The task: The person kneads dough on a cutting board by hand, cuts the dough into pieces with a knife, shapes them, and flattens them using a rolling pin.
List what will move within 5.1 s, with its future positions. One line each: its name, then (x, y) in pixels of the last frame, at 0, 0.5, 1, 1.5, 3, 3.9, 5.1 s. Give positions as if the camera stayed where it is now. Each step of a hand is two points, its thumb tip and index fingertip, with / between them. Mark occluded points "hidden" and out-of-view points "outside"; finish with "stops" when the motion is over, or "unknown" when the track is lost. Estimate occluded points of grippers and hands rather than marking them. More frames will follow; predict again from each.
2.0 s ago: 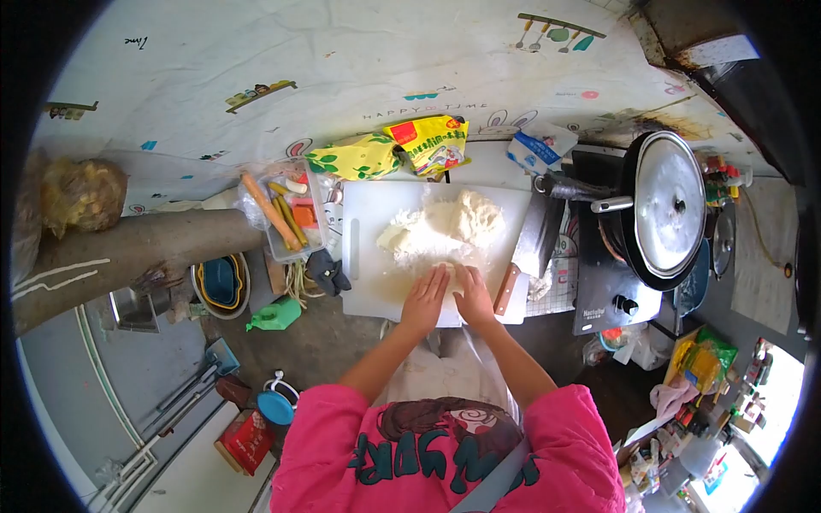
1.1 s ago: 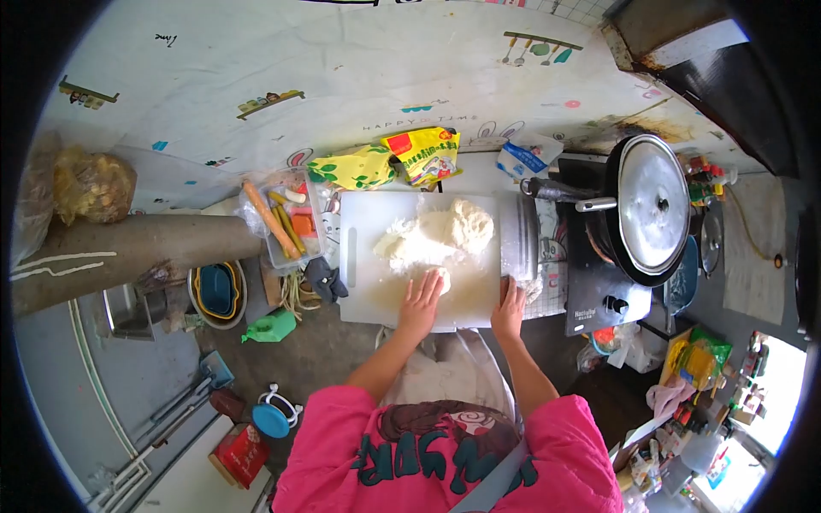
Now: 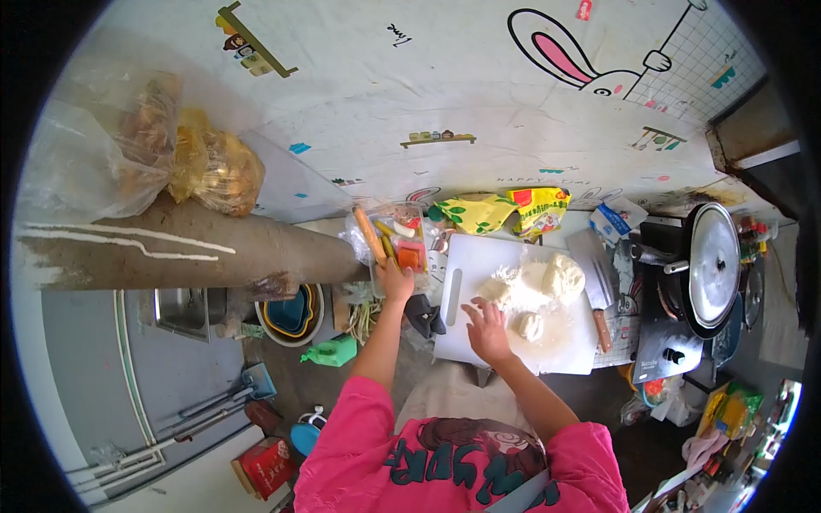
wooden rolling pin: (372, 240) (373, 245) (523, 353) (540, 335) (524, 354) (545, 372) (544, 327)
small piece of dough: (530, 326) (530, 326) (530, 326) (530, 326) (533, 268) (537, 333) (536, 338)
left hand: (408, 266)/(387, 255) (397, 272)/(393, 257) (495, 362)/(511, 346) (518, 336)/(527, 317) (534, 283)/(538, 275) (545, 365)/(552, 340) (528, 304)/(522, 276)
right hand: (472, 326)/(466, 306) (468, 334)/(459, 314) (543, 345)/(541, 334) (549, 343)/(559, 331) (537, 364)/(542, 354) (552, 374)/(553, 365) (560, 310)/(568, 306)

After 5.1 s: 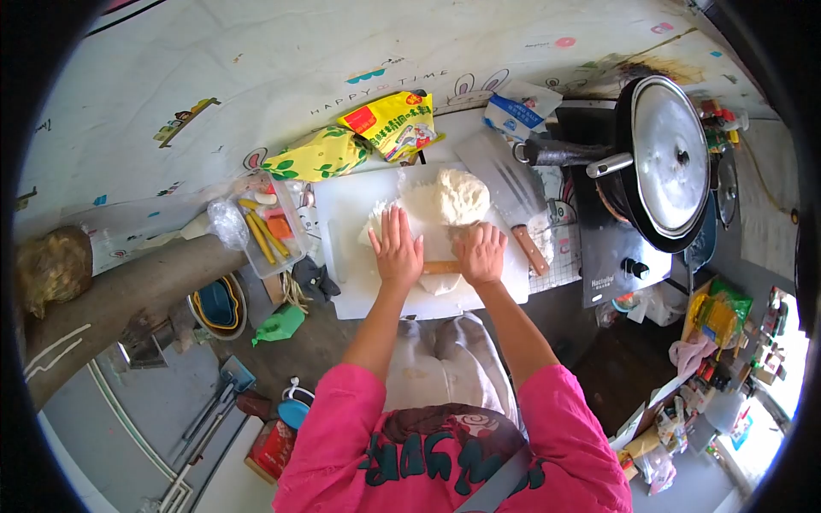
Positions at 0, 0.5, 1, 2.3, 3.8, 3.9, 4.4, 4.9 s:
wooden rolling pin: (440, 267) (439, 283) (435, 282) (436, 280) (435, 297) (436, 289) (442, 264) (437, 295)
left hand: (419, 240)/(399, 211) (416, 273)/(407, 245) (418, 271)/(409, 244) (413, 265)/(401, 237) (408, 280)/(398, 255) (412, 279)/(401, 251) (419, 234)/(406, 204) (419, 305)/(408, 275)
right hand: (461, 240)/(471, 233) (461, 271)/(467, 268) (454, 283)/(461, 275) (454, 273)/(466, 265) (470, 303)/(462, 289) (464, 295)/(460, 281) (472, 239)/(481, 235) (454, 305)/(472, 273)

